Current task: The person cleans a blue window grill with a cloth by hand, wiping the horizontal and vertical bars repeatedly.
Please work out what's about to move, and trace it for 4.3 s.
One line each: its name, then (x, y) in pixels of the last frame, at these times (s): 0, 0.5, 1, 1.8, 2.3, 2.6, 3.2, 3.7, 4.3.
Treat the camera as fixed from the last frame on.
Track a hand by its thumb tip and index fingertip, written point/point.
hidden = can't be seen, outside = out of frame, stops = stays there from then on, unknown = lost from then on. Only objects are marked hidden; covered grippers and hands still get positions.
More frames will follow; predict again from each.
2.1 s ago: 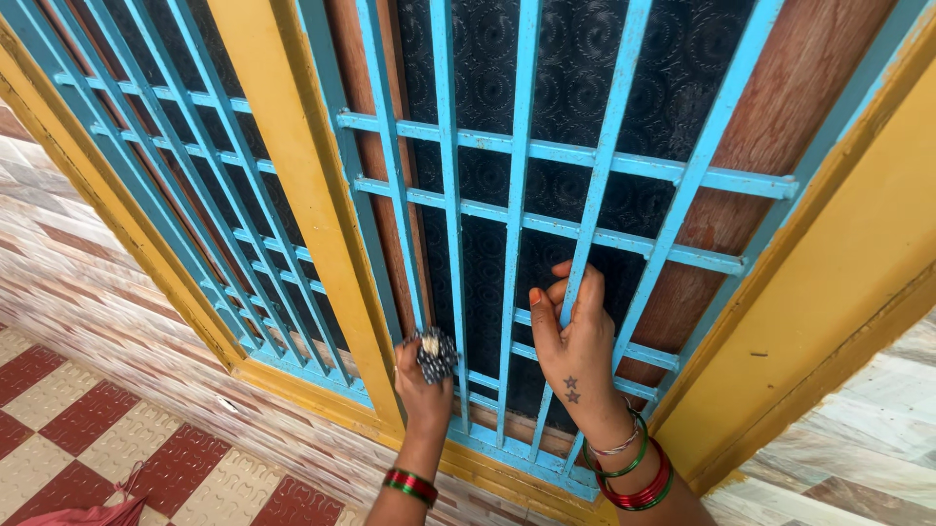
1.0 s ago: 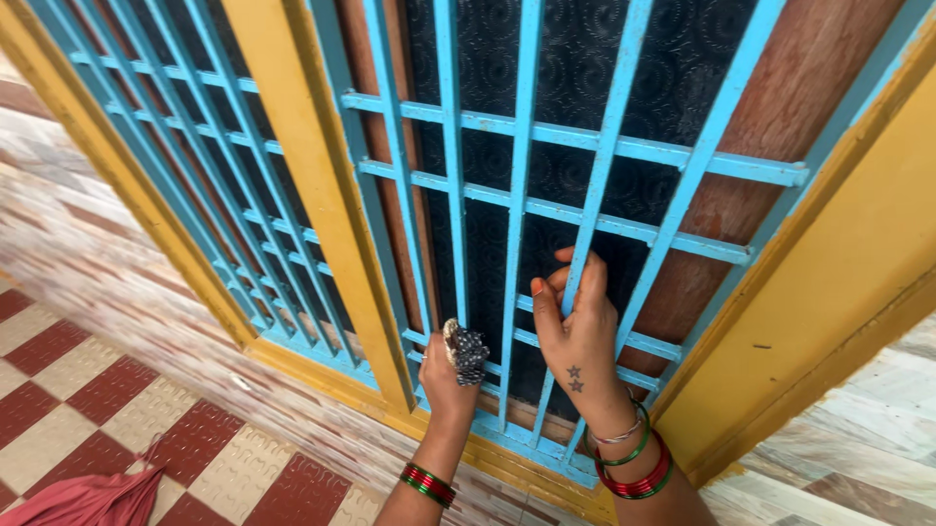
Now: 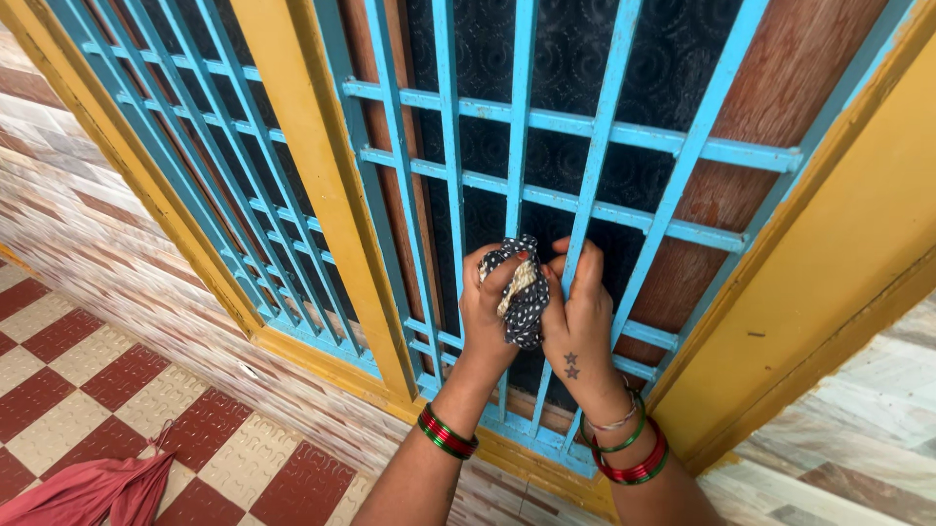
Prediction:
dark polka-dot cloth: (519, 291) (521, 385) (507, 370) (678, 309) (586, 400) (593, 356) (616, 365) (614, 391) (603, 396)
left hand: (546, 288)/(521, 254) (497, 386)/(509, 353) (511, 397)/(529, 397) (449, 290)/(409, 265) (460, 295)/(452, 264) (458, 299)/(451, 268) (460, 302)/(452, 273) stops
right hand: (546, 270)/(559, 244) (542, 270)/(560, 245) (482, 482)/(465, 434) (640, 323)/(709, 302) (573, 424)/(574, 386) (570, 384)/(570, 359) (586, 388)/(588, 369) (599, 424)/(607, 402) (576, 416)/(594, 399)

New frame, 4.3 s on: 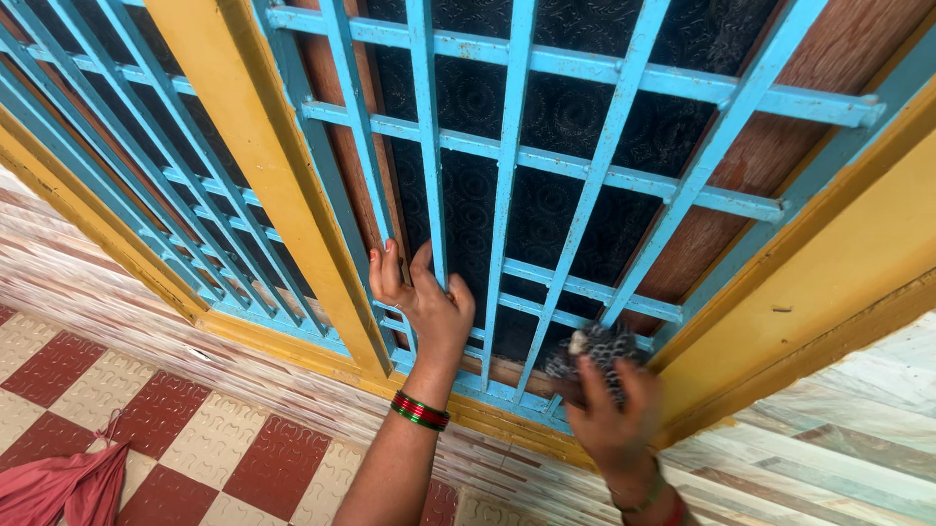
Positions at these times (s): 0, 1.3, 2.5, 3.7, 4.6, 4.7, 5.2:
dark polka-dot cloth: (597, 359) (576, 375) (612, 332) (619, 357) (544, 390) (580, 366) (573, 360)
right hand: (569, 381)/(589, 364) (561, 399)/(572, 377) (578, 347)/(615, 335) (603, 371)/(627, 358) (538, 406)/(531, 394) (553, 379)/(566, 373) (543, 379)/(561, 366)

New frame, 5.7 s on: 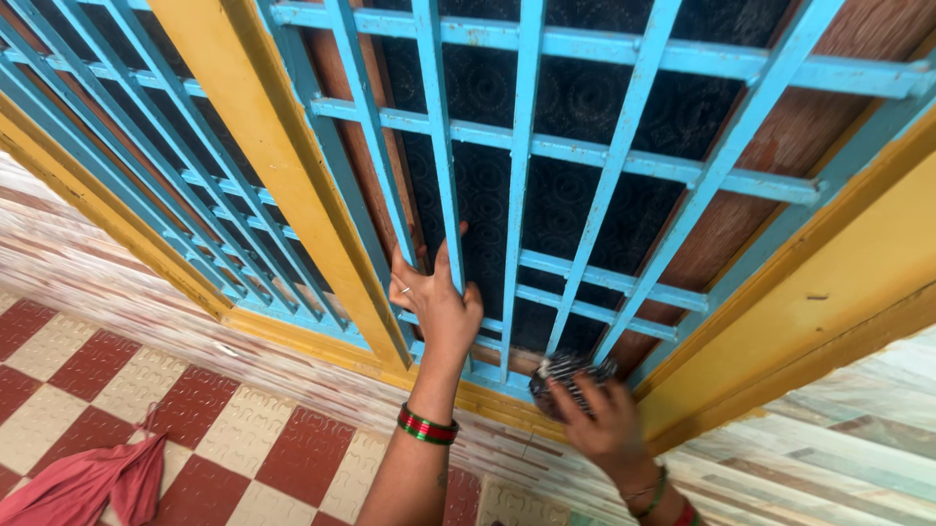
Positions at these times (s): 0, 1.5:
dark polka-dot cloth: (569, 383) (563, 332)
left hand: (461, 291)/(459, 229) (467, 280)/(467, 269)
right hand: (569, 404)/(552, 383) (545, 353)/(548, 338)

